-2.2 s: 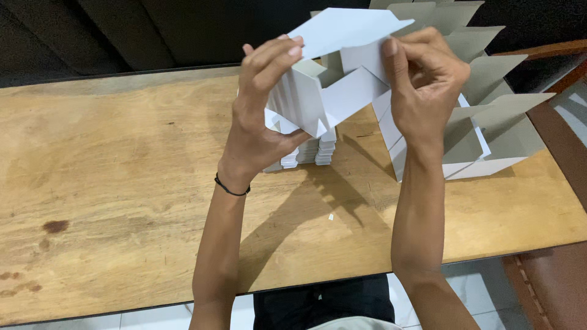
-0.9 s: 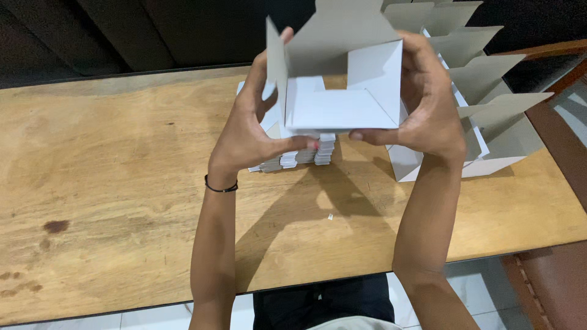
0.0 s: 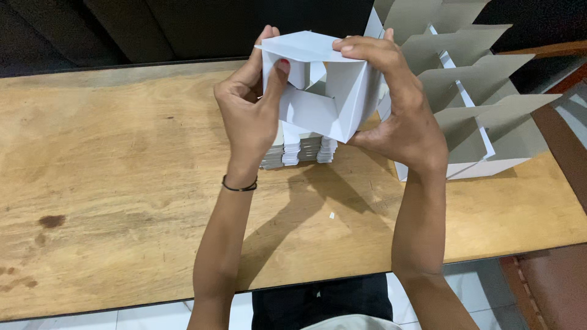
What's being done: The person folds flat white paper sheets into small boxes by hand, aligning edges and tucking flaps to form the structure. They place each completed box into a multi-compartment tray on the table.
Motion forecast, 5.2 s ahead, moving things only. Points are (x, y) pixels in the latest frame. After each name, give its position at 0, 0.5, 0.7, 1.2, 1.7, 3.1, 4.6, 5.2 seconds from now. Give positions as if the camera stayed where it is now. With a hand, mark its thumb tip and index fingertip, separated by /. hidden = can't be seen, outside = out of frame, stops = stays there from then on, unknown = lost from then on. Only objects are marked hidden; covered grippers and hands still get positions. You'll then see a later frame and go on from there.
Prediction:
white paper box with oval window: (316, 84) (327, 76) (324, 80) (320, 79) (338, 65) (337, 11) (311, 0) (307, 7)
left hand: (284, 65)/(268, 33) (273, 61)/(279, 49) (271, 62)/(279, 63) (262, 57)/(271, 86) (279, 62)/(288, 63) (285, 28)/(280, 16) (299, 32)/(301, 48) (300, 36)/(299, 57)
right hand: (323, 132)/(348, 60) (340, 115)/(363, 49) (329, 113)/(354, 51) (338, 117)/(356, 48) (348, 103)/(384, 37) (333, 70)/outside (327, 54)/(350, 30) (326, 40)/(354, 26)

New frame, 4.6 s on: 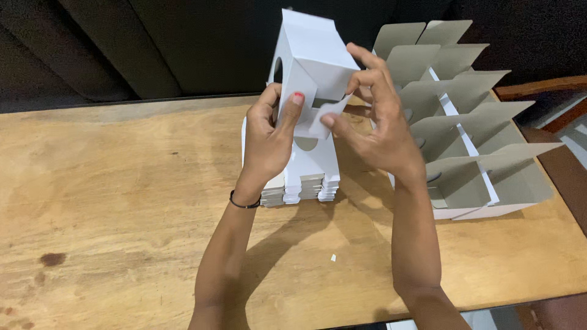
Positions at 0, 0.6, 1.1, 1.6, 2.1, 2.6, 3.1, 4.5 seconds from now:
white paper box with oval window: (310, 72) (307, 77) (308, 83) (319, 83) (309, 86) (311, 86) (314, 79) (313, 48)
left hand: (299, 99)/(301, 109) (300, 102)/(299, 118) (296, 100)/(310, 92) (315, 105)/(322, 92) (299, 94)/(310, 78) (304, 91)/(315, 82) (313, 94)/(318, 82) (325, 83)/(321, 68)
right hand: (325, 121)/(348, 100) (325, 107)/(352, 97) (316, 122)/(330, 102) (328, 113)/(336, 98) (325, 102)/(331, 59) (320, 99)/(330, 66) (322, 92)/(328, 49) (347, 58)/(345, 31)

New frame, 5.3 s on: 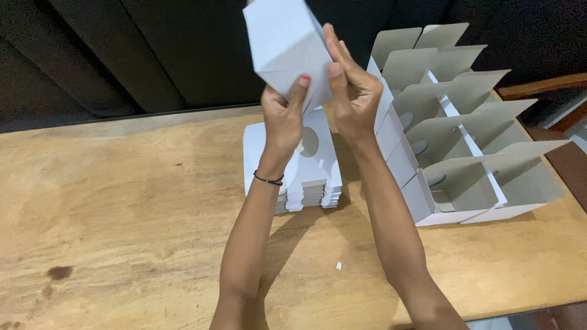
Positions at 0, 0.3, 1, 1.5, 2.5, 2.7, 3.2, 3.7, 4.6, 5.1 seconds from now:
white paper box with oval window: (290, 55) (286, 56) (273, 46) (289, 40) (353, 87) (373, 97) (408, 46) (377, 82) (371, 70) (371, 70)
left hand: (306, 82)/(304, 67) (311, 83)/(305, 65) (287, 85)/(277, 65) (297, 88)/(288, 71) (319, 137)/(273, 49) (325, 127)/(284, 59) (317, 129)/(297, 108) (315, 145)/(298, 119) (316, 143)/(299, 119) (304, 132)/(288, 116)
right hand: (333, 70)/(330, 42) (336, 73)/(333, 52) (339, 73)/(327, 38) (351, 69)/(335, 57) (343, 130)/(366, 45) (347, 142)/(363, 54) (335, 80)/(405, 55) (325, 115)/(382, 98) (331, 123)/(346, 113) (320, 119)/(335, 122)

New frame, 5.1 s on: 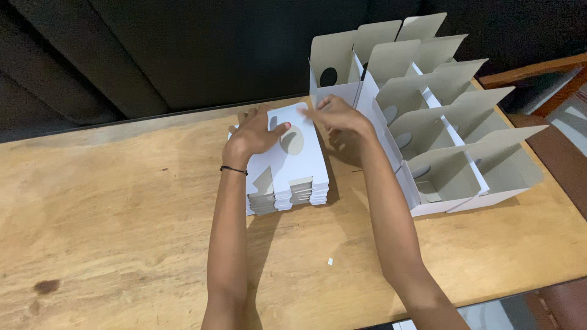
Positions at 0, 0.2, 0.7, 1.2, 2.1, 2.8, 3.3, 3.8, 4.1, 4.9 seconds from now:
white paper box with oval window: (281, 152) (280, 150) (294, 135) (285, 78) (287, 60) (287, 111) (301, 81) (293, 85) (287, 84) (307, 84)
left hand: (287, 130)/(271, 114) (283, 130)/(266, 114) (284, 130)/(264, 112) (263, 90)/(251, 74) (290, 113)/(296, 102) (287, 139)/(264, 47) (250, 88)/(264, 79) (231, 76)/(237, 102) (221, 76)/(227, 103) (314, 113)/(246, 50)
right hand: (302, 116)/(319, 118) (300, 136)/(314, 128) (317, 119)/(327, 115) (337, 63)/(333, 82) (279, 98)/(311, 51) (303, 172)/(286, 68) (315, 86)/(337, 78) (355, 61)/(341, 50) (367, 53)/(361, 80) (375, 54)/(345, 69)

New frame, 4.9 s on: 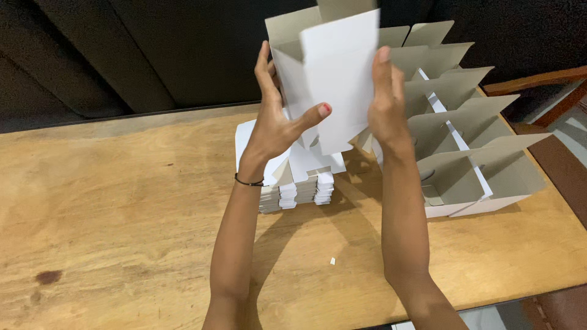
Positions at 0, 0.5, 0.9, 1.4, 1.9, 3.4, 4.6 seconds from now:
white paper box with oval window: (328, 81) (290, 84) (297, 89) (324, 73) (351, 55) (333, 51) (327, 100)
left hand: (327, 112)/(262, 48) (260, 64)/(285, 62) (266, 65)/(297, 66) (266, 85)/(269, 61) (317, 120)/(308, 48) (319, 93)/(329, 82) (313, 99)/(320, 107)
right hand: (389, 57)/(357, 71) (333, 143)/(322, 79) (324, 151)/(320, 79) (335, 97)/(350, 50) (392, 50)/(407, 40) (346, 71)/(359, 67) (345, 92)/(346, 99)

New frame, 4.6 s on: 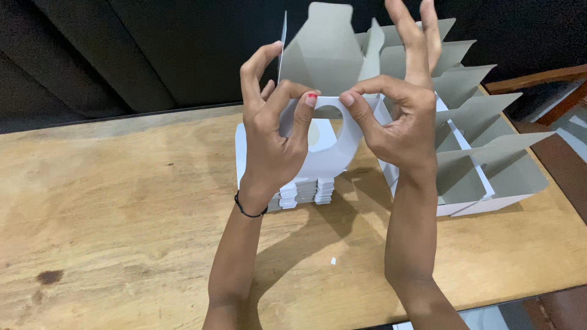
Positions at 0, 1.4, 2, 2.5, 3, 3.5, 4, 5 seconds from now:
white paper box with oval window: (326, 99) (332, 76) (329, 84) (340, 89) (350, 72) (334, 63) (330, 60) (359, 79)
left hand: (311, 99)/(319, 107) (311, 105)/(321, 86) (317, 146)/(268, 55) (361, 151)/(346, 92) (341, 132)/(358, 90) (314, 131)/(285, 51) (314, 123)/(267, 48) (346, 137)/(341, 88)
right hand: (344, 91)/(345, 98) (378, 77)/(372, 82) (403, 74)/(396, 60) (385, 79)/(392, 50) (412, 66)/(406, 55) (397, 54)/(382, 71) (391, 61)/(382, 43) (425, 64)/(431, 111)

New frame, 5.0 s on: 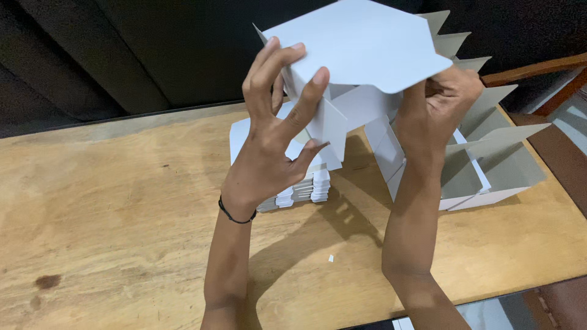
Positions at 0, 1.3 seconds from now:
white paper box with oval window: (347, 73) (319, 86)
left hand: (335, 133)/(327, 84) (274, 87)/(264, 49)
right hand: (414, 57)/(422, 105) (318, 135)/(367, 39)

